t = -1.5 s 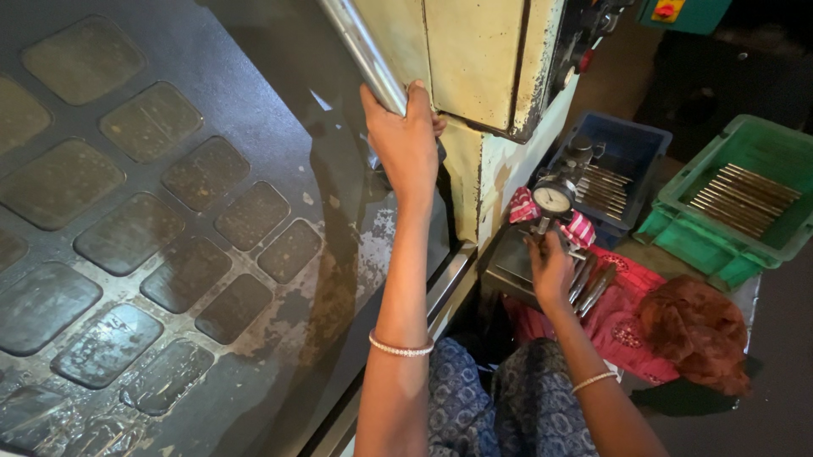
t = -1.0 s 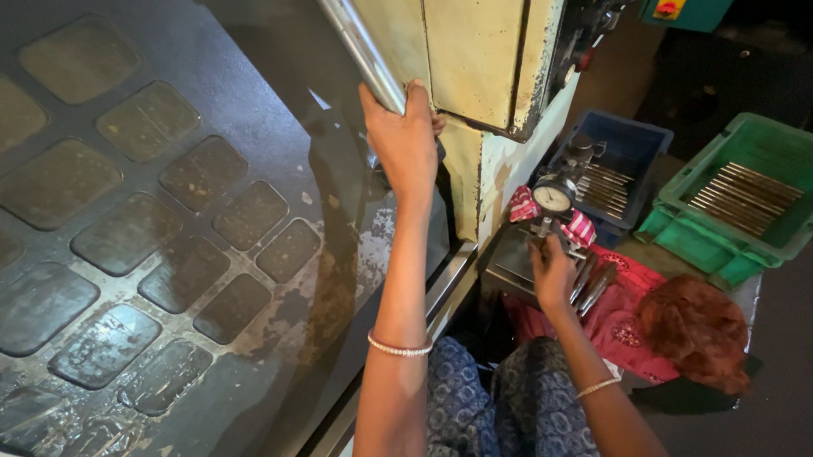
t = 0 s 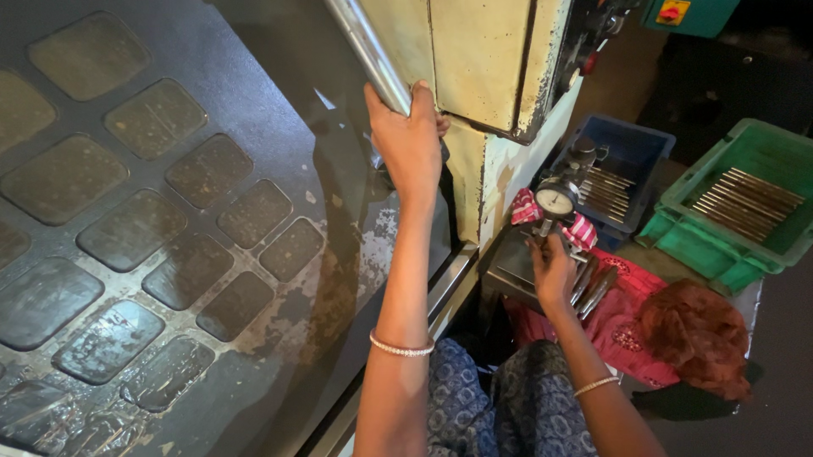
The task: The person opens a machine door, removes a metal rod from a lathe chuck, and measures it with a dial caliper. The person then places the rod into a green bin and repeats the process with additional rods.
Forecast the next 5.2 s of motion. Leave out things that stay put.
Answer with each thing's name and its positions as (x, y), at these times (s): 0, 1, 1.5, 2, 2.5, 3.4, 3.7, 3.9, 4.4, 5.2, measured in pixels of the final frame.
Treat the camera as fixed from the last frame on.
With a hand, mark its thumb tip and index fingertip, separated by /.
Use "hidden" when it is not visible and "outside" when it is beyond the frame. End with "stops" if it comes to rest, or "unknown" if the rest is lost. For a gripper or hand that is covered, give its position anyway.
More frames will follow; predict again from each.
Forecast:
steel rod: (545, 231) (544, 233) (574, 243) (549, 245) (560, 289) (501, 354) (528, 307) (535, 299) (525, 317) (507, 317)
notched metal gauge plate: hidden hidden hidden hidden (549, 276) (477, 347) (497, 325) (510, 322) (511, 319) (500, 321)
metal gauge plate with keyhole slot: hidden hidden hidden hidden hidden hidden hidden (502, 360) (495, 363) (482, 368)
left hand: (422, 82)/(398, 80) (420, 84)/(406, 89) (418, 89)/(404, 89) (418, 86)/(404, 89) (418, 91)/(371, 87) (452, 323)/(475, 310) (480, 320)/(491, 310) (502, 321)/(517, 324) (494, 319)/(512, 324) (482, 321)/(496, 327)
right hand: (531, 242)/(541, 244) (527, 241)/(543, 229) (561, 241)/(567, 234) (548, 248)/(553, 235) (556, 296)/(561, 273) (490, 371)/(490, 354) (517, 317)/(516, 316) (523, 308)/(521, 309) (544, 330)/(529, 310) (530, 331)/(522, 321)

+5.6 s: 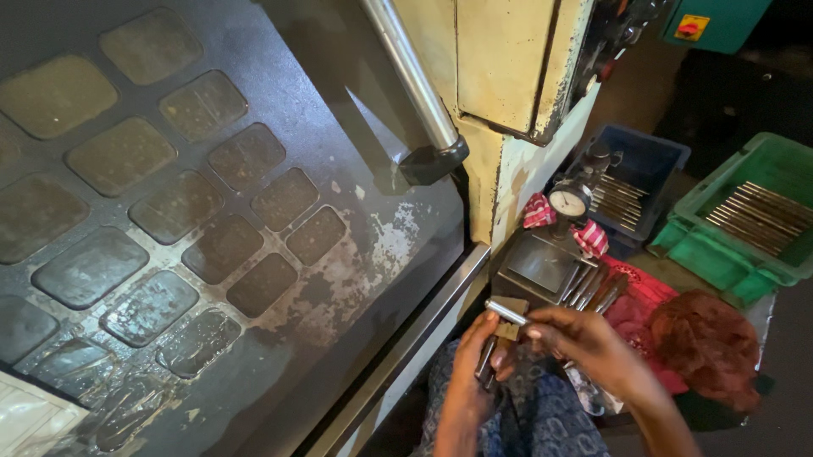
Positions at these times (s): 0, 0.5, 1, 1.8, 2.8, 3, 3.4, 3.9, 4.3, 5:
steel rod: (516, 317) (506, 320) (500, 319) (509, 328) (484, 363) (482, 369) (572, 294) (530, 287) (509, 319) (498, 327)
notched metal gauge plate: (507, 317) (497, 315) (496, 317) (498, 320) (466, 299) (465, 302) (446, 320) hidden hidden hidden
metal gauge plate with keyhole slot: (485, 361) (475, 359) (468, 359) (475, 361) (475, 338) (483, 337) (520, 313) (509, 328) (499, 323) (487, 326)
left hand: (491, 317)/(503, 317) (481, 313)/(494, 316) (479, 312)/(496, 316) (482, 313)/(491, 321) (460, 298)/(465, 298) (461, 305)/(464, 298) (434, 318)/(443, 308) (493, 314)/(506, 334) (483, 314)/(493, 330) (471, 301)/(480, 329)
right hand: (534, 334)/(526, 328) (525, 338)/(514, 334) (518, 325)/(510, 352) (503, 349)/(497, 332) (479, 367)/(492, 334) (486, 360)/(498, 334) (547, 308)/(558, 296) (535, 298)/(526, 296) (528, 320)/(521, 316) (518, 340)/(504, 343)

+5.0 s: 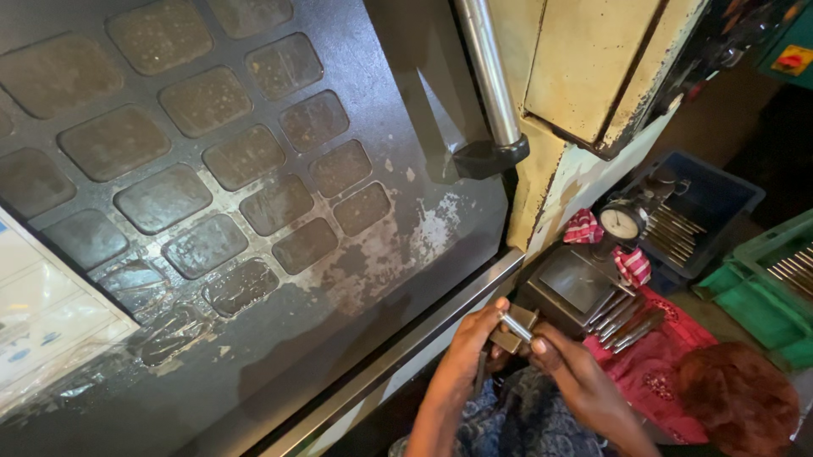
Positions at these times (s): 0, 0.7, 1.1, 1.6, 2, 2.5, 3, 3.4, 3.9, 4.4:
steel rod: (522, 333) (515, 322) (511, 328) (514, 346) (520, 356) (517, 365) (519, 367) (536, 348) (545, 356) (526, 359)
metal gauge plate with keyhole slot: (513, 329) (504, 320) (502, 325) (509, 343) (516, 346) (519, 349) (523, 345) (533, 335) (541, 332) (526, 335)
left hand: (501, 300)/(505, 331) (487, 294)/(501, 329) (492, 298)/(501, 326) (508, 309)/(520, 337) (508, 315)/(516, 341) (516, 321)/(519, 345) (519, 318)/(511, 345) (527, 302)/(532, 329) (543, 304)/(542, 331) (519, 307)/(520, 335)
right hand: (541, 349)/(526, 350) (527, 334)/(525, 324) (519, 343)/(525, 338) (534, 354)/(521, 378) (509, 377)/(508, 360) (503, 383)/(510, 386) (503, 381)/(510, 385) (521, 365)/(549, 391) (524, 362)/(525, 354) (507, 371)/(521, 374)

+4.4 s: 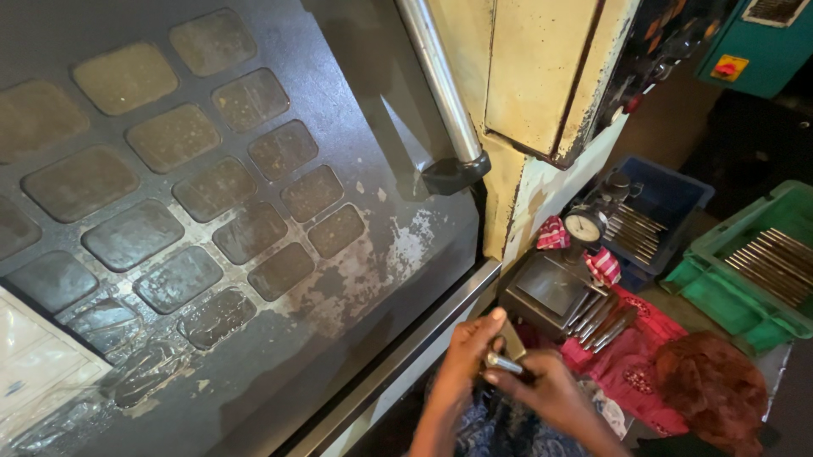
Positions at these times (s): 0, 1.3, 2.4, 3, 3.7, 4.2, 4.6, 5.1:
steel rod: (508, 366) (463, 363) (579, 262) (626, 219) hidden hidden hidden hidden
metal gauge plate with keyhole slot: (506, 341) (462, 351) hidden hidden hidden hidden hidden hidden
sliding machine door with steel handle: (301, 199) (301, 199) (301, 199) (295, 200) (296, 199) (287, 206) (309, 204) (337, 212)
left hand: (496, 315)/(499, 343) (432, 307)/(451, 317) (479, 164)/(446, 139) (483, 99)/(442, 77) (483, 96)/(445, 75) (478, 100)/(449, 92) (498, 132)/(433, 114) (497, 136)/(451, 119)
right hand: (491, 380)/(505, 381) (463, 370)/(464, 345) (578, 266)/(581, 257) (629, 229)/(635, 213) (607, 254)/(621, 237) (682, 281)/(691, 267) (770, 278)/(777, 267) (716, 261)/(711, 252)

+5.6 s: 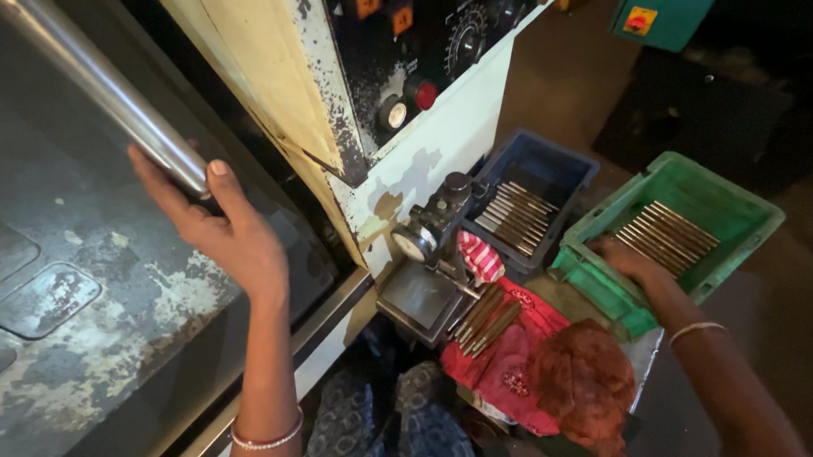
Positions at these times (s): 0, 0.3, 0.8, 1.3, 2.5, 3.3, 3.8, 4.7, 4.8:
sliding machine door with steel handle: (102, 264) (109, 265) (122, 269) stops
bunch of steel rods: hidden hidden hidden hidden (614, 330) (527, 386) (553, 360) (563, 339) (548, 353)
left hand: (216, 169)/(135, 154) (241, 178)/(149, 168) (332, 233)/(253, 210) (602, 296)/(605, 268) (549, 297)/(561, 297) (517, 326)/(548, 325) (497, 319)/(526, 322) (533, 365)/(526, 340) (524, 350)/(518, 329)
right hand: (580, 266)/(572, 252) (580, 259)/(576, 246) (598, 244)/(588, 231) (603, 257)/(602, 244) (651, 293)/(642, 284) (492, 364)/(566, 376) (517, 348)/(550, 323) (611, 289)/(575, 304) (612, 297)/(566, 302)

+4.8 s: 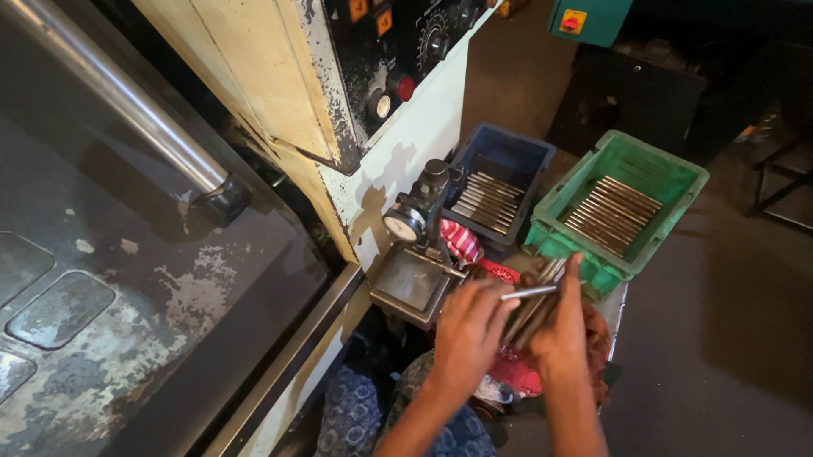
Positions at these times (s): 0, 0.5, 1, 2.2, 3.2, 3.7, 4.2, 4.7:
bunch of steel rods: (533, 307) (498, 345) (497, 349) (514, 369) (485, 303) (484, 297) (487, 301) (490, 307)
left hand: (514, 303)/(507, 287) (537, 269)/(530, 279) (535, 285)/(529, 282) (484, 303)/(502, 285) (468, 334)/(451, 314) (500, 345)/(476, 307) (512, 338)/(496, 305) (565, 240)/(559, 246)
right hand: (582, 255)/(544, 266) (543, 293)/(515, 282) (509, 311)/(503, 302) (473, 347)/(497, 334) (482, 326)/(469, 319) (497, 337)/(475, 308) (575, 262)/(587, 232) (581, 280)/(579, 255)

